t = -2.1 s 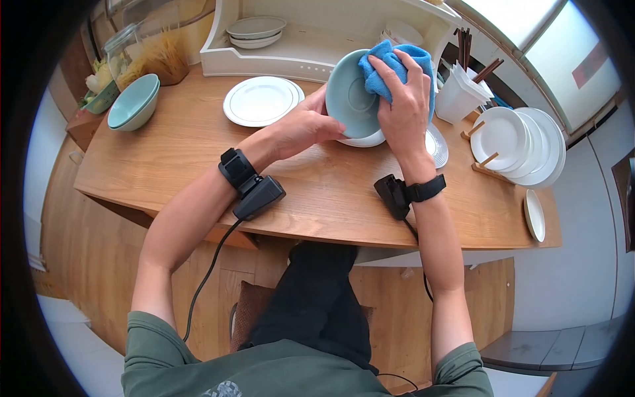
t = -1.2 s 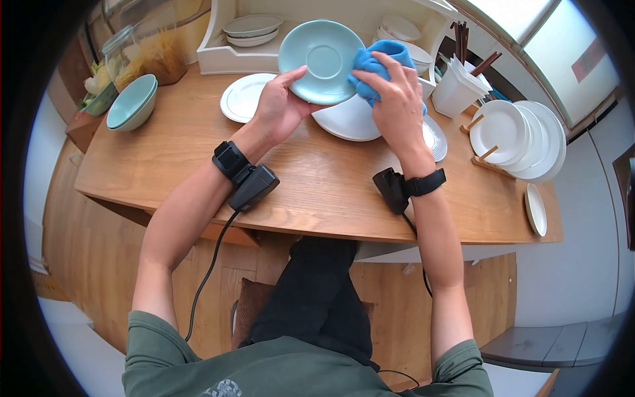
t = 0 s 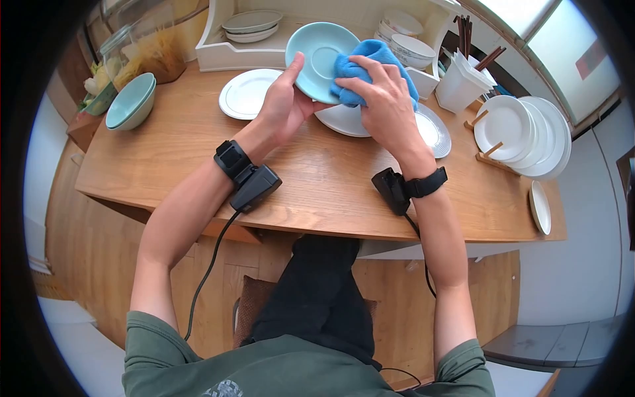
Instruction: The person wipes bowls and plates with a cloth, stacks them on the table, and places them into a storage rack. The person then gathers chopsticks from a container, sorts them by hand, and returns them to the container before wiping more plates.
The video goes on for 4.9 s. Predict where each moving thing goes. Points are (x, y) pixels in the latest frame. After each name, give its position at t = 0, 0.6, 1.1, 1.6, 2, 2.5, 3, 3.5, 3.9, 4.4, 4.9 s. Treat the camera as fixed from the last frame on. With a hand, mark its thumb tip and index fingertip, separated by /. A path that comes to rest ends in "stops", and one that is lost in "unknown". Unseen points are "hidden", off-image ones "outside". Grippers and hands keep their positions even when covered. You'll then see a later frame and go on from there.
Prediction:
light teal saucer: (323, 63) (355, 94) (350, 94) (329, 65) (335, 70) (335, 70) (329, 69) (325, 68) (320, 66) (320, 67) (331, 73)
blue cloth: (375, 71) (381, 68) (373, 68) (390, 67) (429, 67) (428, 64) (456, 68) (540, 118) (494, 180) (492, 187) (492, 187)
left hand: (300, 52)/(329, 57) (323, 64)/(355, 75) (321, 62)/(353, 73) (305, 55)/(325, 57) (311, 58)/(320, 60) (325, 68)/(325, 62) (325, 74)/(322, 62) (315, 68)/(317, 66) (297, 57)/(313, 65) (288, 51)/(312, 60) (302, 56)/(325, 62)
right hand: (367, 95)/(343, 81) (365, 85)/(345, 68) (358, 89)/(335, 74) (387, 84)/(365, 70) (438, 72)/(426, 51) (440, 70)/(429, 47) (469, 75)/(463, 48) (561, 129)/(557, 98) (490, 197)/(480, 175) (479, 151)/(485, 130) (371, 69)/(364, 71)

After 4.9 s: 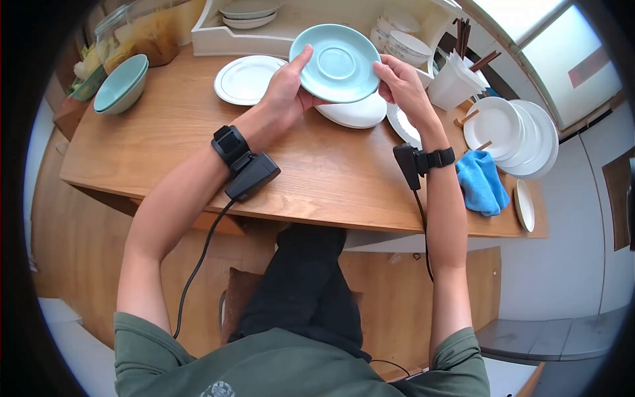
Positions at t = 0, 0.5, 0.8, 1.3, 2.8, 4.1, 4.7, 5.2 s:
light teal saucer: (335, 64) (370, 73) (361, 85) (348, 93) (349, 98) (349, 98) (349, 98) (367, 117)
white plate with striped rim: (409, 123) (409, 123) (409, 123) (409, 123) (409, 123) (422, 103) (402, 87) (381, 80)
left hand: (309, 45)/(329, 53) (311, 49)/(324, 48) (311, 52)/(316, 49) (321, 58)/(317, 56) (333, 75)/(316, 71) (330, 97)/(319, 76) (345, 100)/(327, 108) (347, 105)/(325, 120)
right hand: (374, 63)/(366, 65) (401, 76)/(392, 79) (391, 83)/(382, 86) (380, 85)/(380, 85) (381, 88)/(388, 100) (445, 95)/(442, 103) (423, 82)/(419, 88) (409, 75)/(403, 81)

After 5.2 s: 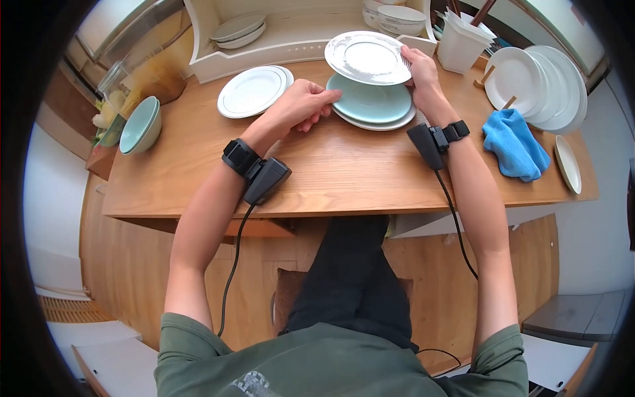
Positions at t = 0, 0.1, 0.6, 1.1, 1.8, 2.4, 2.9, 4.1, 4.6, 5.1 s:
light teal saucer: (369, 98) (368, 98) (350, 86) (292, 51) (243, 88) (250, 85) stops
white plate with striped rim: (369, 58) (370, 57) (397, 51) (387, 77) (378, 89) (377, 93) (376, 89) (362, 64) (353, 58) (353, 61)
stack of plain white plates: (374, 104) (374, 104) (374, 104) (374, 104) (374, 104) (374, 104) (374, 96) (369, 74) (356, 56) (354, 55)
left hand: (343, 92)/(327, 112) (337, 91)/(326, 110) (317, 76)/(301, 91) (258, 51)/(254, 66) (211, 94)/(212, 109) (235, 94)/(230, 125) (355, 88)/(348, 103) (347, 80)/(338, 73) (331, 70)/(316, 60) (332, 72)/(318, 56)
right hand: (403, 45)/(398, 53) (405, 45)/(400, 52) (429, 45)/(423, 48) (407, 54)/(401, 62) (393, 65)/(394, 77) (392, 72)/(396, 79) (389, 76)/(397, 78) (386, 50)/(397, 36) (380, 56)/(395, 40) (377, 60)/(388, 45)

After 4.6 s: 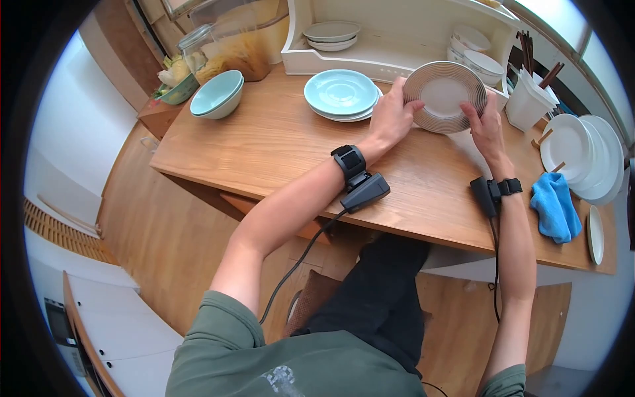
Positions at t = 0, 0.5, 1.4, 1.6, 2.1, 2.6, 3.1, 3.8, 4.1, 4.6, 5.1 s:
white plate with striped rim: (444, 97) (443, 100) (446, 103) (446, 103) (446, 103) (446, 103) (447, 101) (438, 115) (436, 118) (443, 121) (439, 116)
stack of plain white plates: (444, 95) (444, 94) (446, 96) (446, 96) (447, 94) (447, 97) (447, 95) (439, 122) stops
left hand: (420, 101)/(409, 88) (421, 103)/(412, 85) (427, 106)/(421, 85) (429, 106)/(424, 89) (431, 106)/(424, 88) (431, 105)/(425, 87) (427, 103)/(419, 89) (423, 111)/(422, 111) (422, 112)/(422, 115) (427, 118)/(422, 135) (422, 113)/(413, 119)
right hand: (465, 101)/(479, 89) (462, 104)/(473, 93) (464, 102)/(473, 89) (464, 102)/(473, 90) (465, 101)/(474, 87) (466, 100)/(473, 91) (467, 101)/(476, 92) (460, 109)/(458, 110) (452, 117)/(454, 129) (457, 118)/(460, 130) (458, 115)/(456, 126)

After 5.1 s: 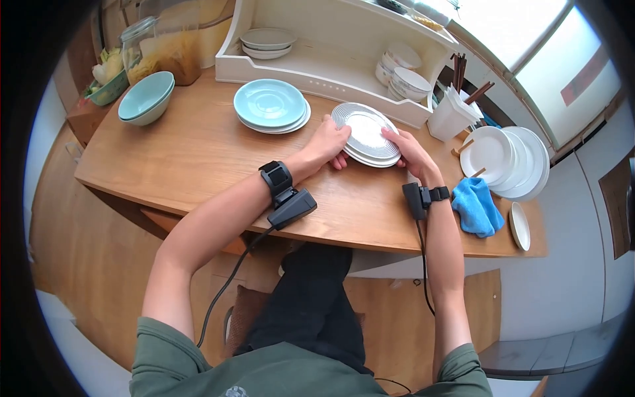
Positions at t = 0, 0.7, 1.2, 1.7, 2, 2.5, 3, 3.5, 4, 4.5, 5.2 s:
blue cloth: (477, 206) (477, 206) (477, 206) (477, 206) (477, 206) (477, 206) (477, 206) (477, 206) (477, 206) (479, 204) (384, 130)
left hand: (350, 127)/(340, 132) (356, 139)/(342, 152) (354, 140)/(343, 147) (358, 141)/(348, 148) (355, 142)/(345, 153) (357, 140)/(343, 147) (356, 143)/(346, 153) (358, 141)/(351, 144) (356, 138)/(349, 146) (346, 129)/(332, 150) (339, 113)/(337, 117)
right hand: (384, 129)/(380, 139) (386, 135)/(388, 139) (501, 236)/(496, 199) unknown

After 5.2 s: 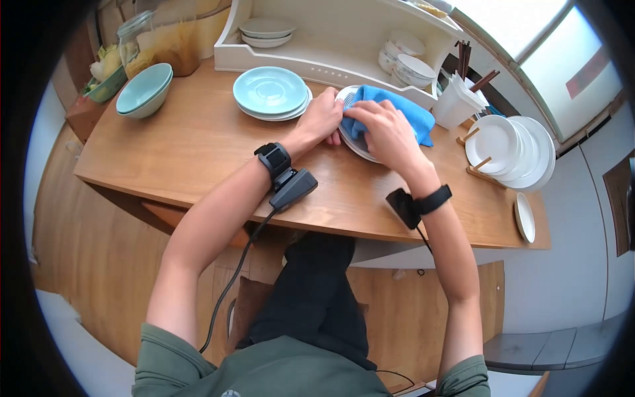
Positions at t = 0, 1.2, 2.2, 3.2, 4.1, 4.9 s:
blue cloth: (389, 115) (404, 118) (431, 141) (400, 120) (410, 131) (465, 168)
right hand: (372, 128)/(350, 113) (374, 101)/(362, 87) (409, 134)/(397, 121) (372, 131)/(353, 113) (369, 138)/(356, 124) (444, 161)/(440, 154)

